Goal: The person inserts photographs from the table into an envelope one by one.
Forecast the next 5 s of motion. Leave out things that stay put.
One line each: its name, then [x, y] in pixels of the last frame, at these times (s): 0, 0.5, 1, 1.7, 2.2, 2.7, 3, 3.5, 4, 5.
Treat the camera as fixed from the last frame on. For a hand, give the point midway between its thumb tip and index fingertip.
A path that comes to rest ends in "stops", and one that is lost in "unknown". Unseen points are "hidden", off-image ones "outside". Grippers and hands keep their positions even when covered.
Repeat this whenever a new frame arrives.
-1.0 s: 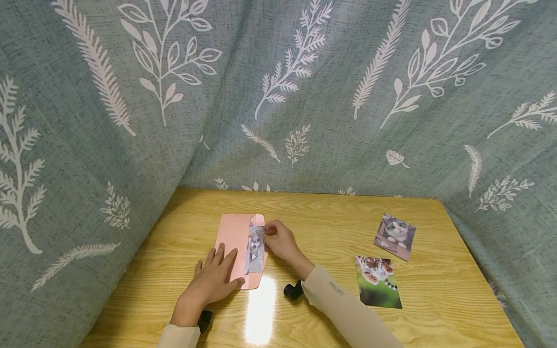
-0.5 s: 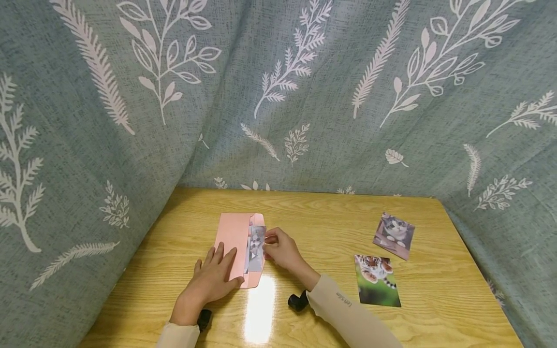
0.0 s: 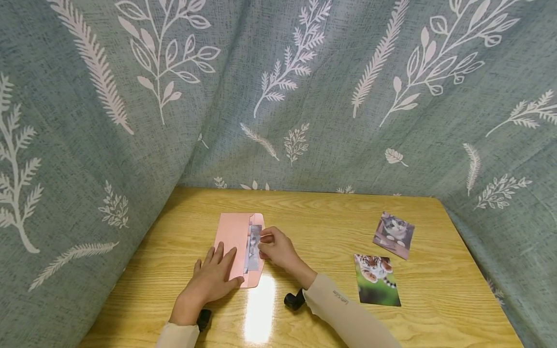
right hand: [252, 239] [247, 239] [244, 239] [244, 239] [262, 232] [295, 233] [318, 234] [353, 241] [376, 253] [380, 260]

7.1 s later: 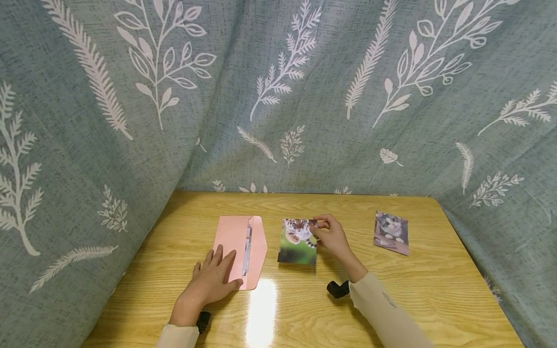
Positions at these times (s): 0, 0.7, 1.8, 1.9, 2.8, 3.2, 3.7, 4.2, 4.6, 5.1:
tiger cub photograph with green background: [298, 242] [279, 239] [267, 241] [267, 242] [261, 247] [257, 248] stops
right hand: [305, 222] [286, 220] [274, 222] [274, 222] [264, 227] [257, 228] [251, 229] [251, 229] [256, 234] [254, 238]

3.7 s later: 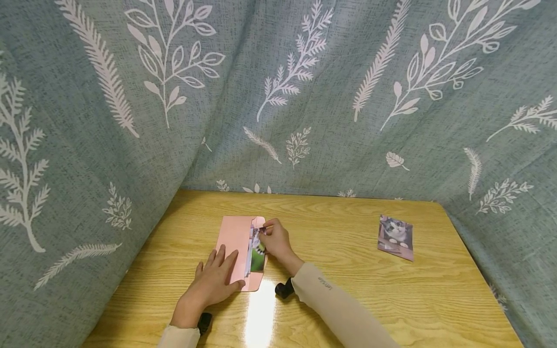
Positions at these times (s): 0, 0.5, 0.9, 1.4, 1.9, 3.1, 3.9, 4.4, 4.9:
right hand: [254, 230] [255, 230] [260, 235] [258, 239] [251, 239] [243, 238] [257, 239] [289, 231] [321, 219]

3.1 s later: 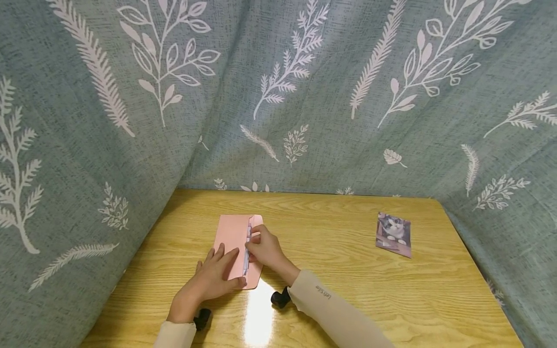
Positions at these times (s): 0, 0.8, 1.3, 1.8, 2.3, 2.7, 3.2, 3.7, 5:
gray and white cat photograph with mauve background: [393, 234] [393, 234] [393, 234] [393, 234] [393, 234] [393, 234] [395, 235] [395, 236] [370, 230]
right hand: [241, 237] [255, 237] [287, 230] [319, 217] [361, 211] [392, 209] [398, 218] [397, 224] [379, 216]

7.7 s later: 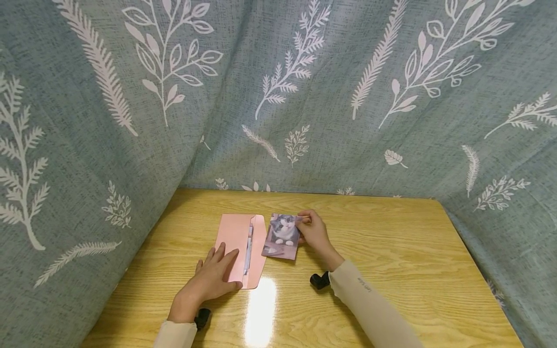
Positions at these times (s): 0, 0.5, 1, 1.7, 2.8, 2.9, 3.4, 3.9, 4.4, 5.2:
gray and white cat photograph with mauve background: [282, 237] [274, 238] [268, 242] [263, 245] [259, 248] stops
right hand: [290, 217] [283, 220] [276, 223] [267, 225] [258, 226] [258, 226] [255, 227] [252, 228] [259, 229] [257, 239]

